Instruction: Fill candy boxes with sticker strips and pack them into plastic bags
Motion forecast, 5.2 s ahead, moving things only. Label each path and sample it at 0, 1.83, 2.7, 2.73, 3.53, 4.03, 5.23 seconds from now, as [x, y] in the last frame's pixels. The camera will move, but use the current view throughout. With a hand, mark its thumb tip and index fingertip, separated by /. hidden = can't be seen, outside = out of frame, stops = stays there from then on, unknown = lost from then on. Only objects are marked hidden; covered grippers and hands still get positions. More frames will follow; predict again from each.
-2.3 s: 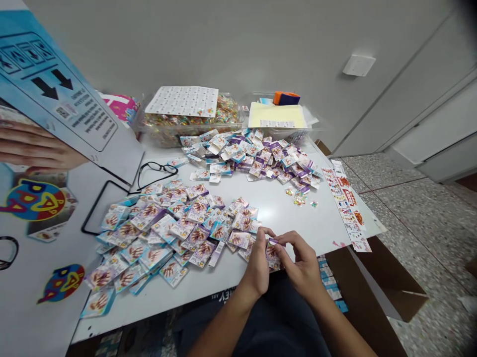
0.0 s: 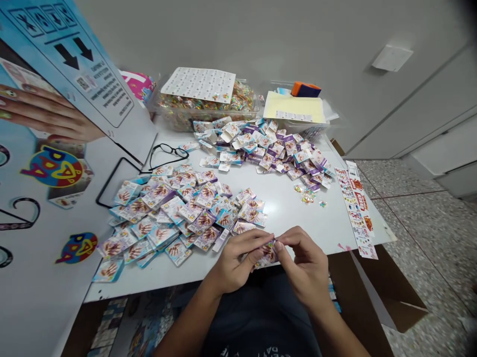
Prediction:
white patterned sticker strip: [354, 211] [354, 211] [355, 205] [356, 204] [305, 262] [311, 247] [338, 196]
right hand: [278, 244]/[277, 248] [352, 210]/[346, 198] [359, 197]/[354, 197] [364, 197]/[358, 196] [302, 304]/[302, 260] [323, 252]/[312, 240] [332, 205]/[325, 195]

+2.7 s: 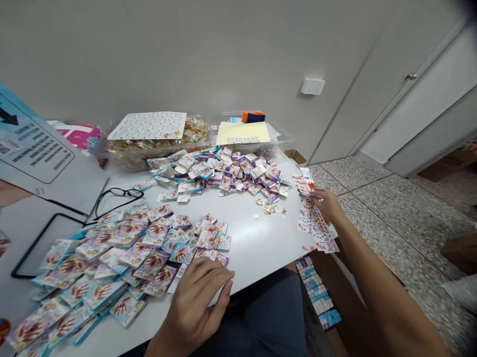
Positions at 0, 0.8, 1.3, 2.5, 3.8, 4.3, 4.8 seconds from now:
small purple candy box: hidden hidden hidden hidden [256, 264] [247, 262] [237, 282]
white patterned sticker strip: [308, 206] [252, 278] [267, 259] [293, 202] [269, 251] hidden hidden
left hand: [222, 281]/[236, 278] [247, 248]/[251, 256] unknown
right hand: [313, 199]/[309, 199] [247, 328]/[240, 279] [274, 262]/[267, 253] [290, 212]/[283, 204] [267, 254]/[264, 246] [252, 269]/[244, 263] [242, 275]/[237, 266]

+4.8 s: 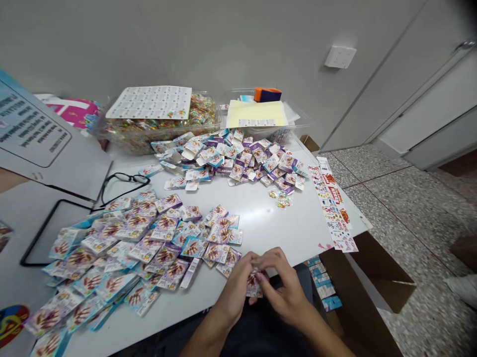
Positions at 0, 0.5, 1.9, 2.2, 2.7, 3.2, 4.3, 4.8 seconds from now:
small purple candy box: [254, 283] [253, 279] [233, 279] [229, 283] [231, 282] [227, 289] [231, 263] [201, 229]
left hand: [259, 260]/[261, 265] [254, 258]/[256, 254] [238, 272]/[235, 267] [233, 280]/[228, 273] [246, 294]/[228, 266] [236, 293]/[218, 267] [232, 259]/[229, 245] [207, 226]/[197, 216]
right hand: [260, 275]/[255, 267] [254, 268]/[250, 267] [244, 269]/[238, 276] [243, 284]/[231, 288] [242, 276]/[241, 276] [238, 286]/[231, 288] [249, 262]/[240, 258] [343, 221]/[339, 226]

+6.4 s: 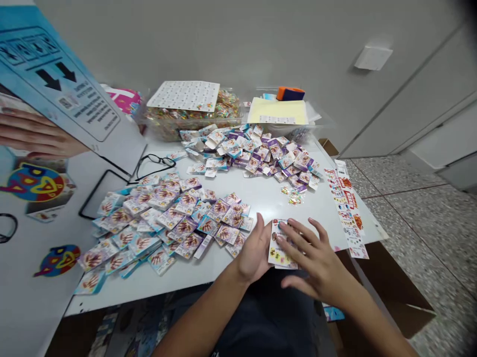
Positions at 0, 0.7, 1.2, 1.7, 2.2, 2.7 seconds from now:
small purple candy box: hidden hidden hidden hidden [270, 219] [273, 253]
white patterned sticker strip: [282, 245] [270, 236] [312, 216] [302, 200] [297, 198] [298, 200]
left hand: [275, 216]/[291, 224] [267, 222]/[267, 234] [274, 186]/[275, 185] [260, 166]/[255, 155] [269, 208]/[276, 213] [266, 248]/[275, 246]
right hand: [286, 278]/[277, 241] [271, 238]/[266, 236] [316, 218]/[311, 208] [304, 205]/[295, 196] [299, 202]/[295, 201] [302, 200]/[300, 201]

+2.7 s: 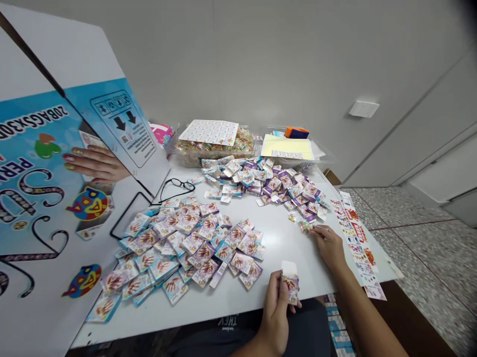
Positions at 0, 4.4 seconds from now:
small purple candy box: [290, 286] [256, 290]
left hand: [284, 279]/[291, 277] [257, 278]/[257, 274]
right hand: [314, 229]/[311, 230] [259, 293]/[257, 282]

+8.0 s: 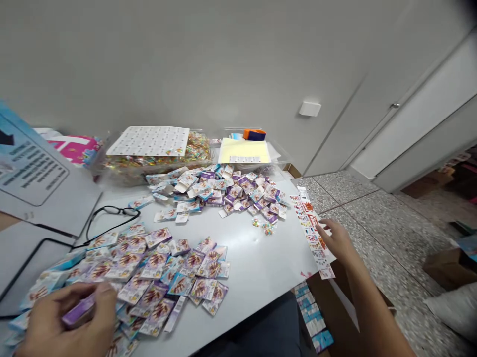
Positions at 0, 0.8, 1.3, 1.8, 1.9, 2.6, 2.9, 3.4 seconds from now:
white patterned sticker strip: [311, 235] [311, 235] [310, 231] [274, 305] [260, 297] [251, 294] [256, 276] hidden
right hand: [316, 227]/[314, 223] [308, 230]/[302, 218] [309, 222]/[306, 222] [288, 285]/[272, 273] [270, 310]/[252, 292] [253, 290]/[252, 283] [267, 268]/[259, 266] [253, 225]/[252, 225]

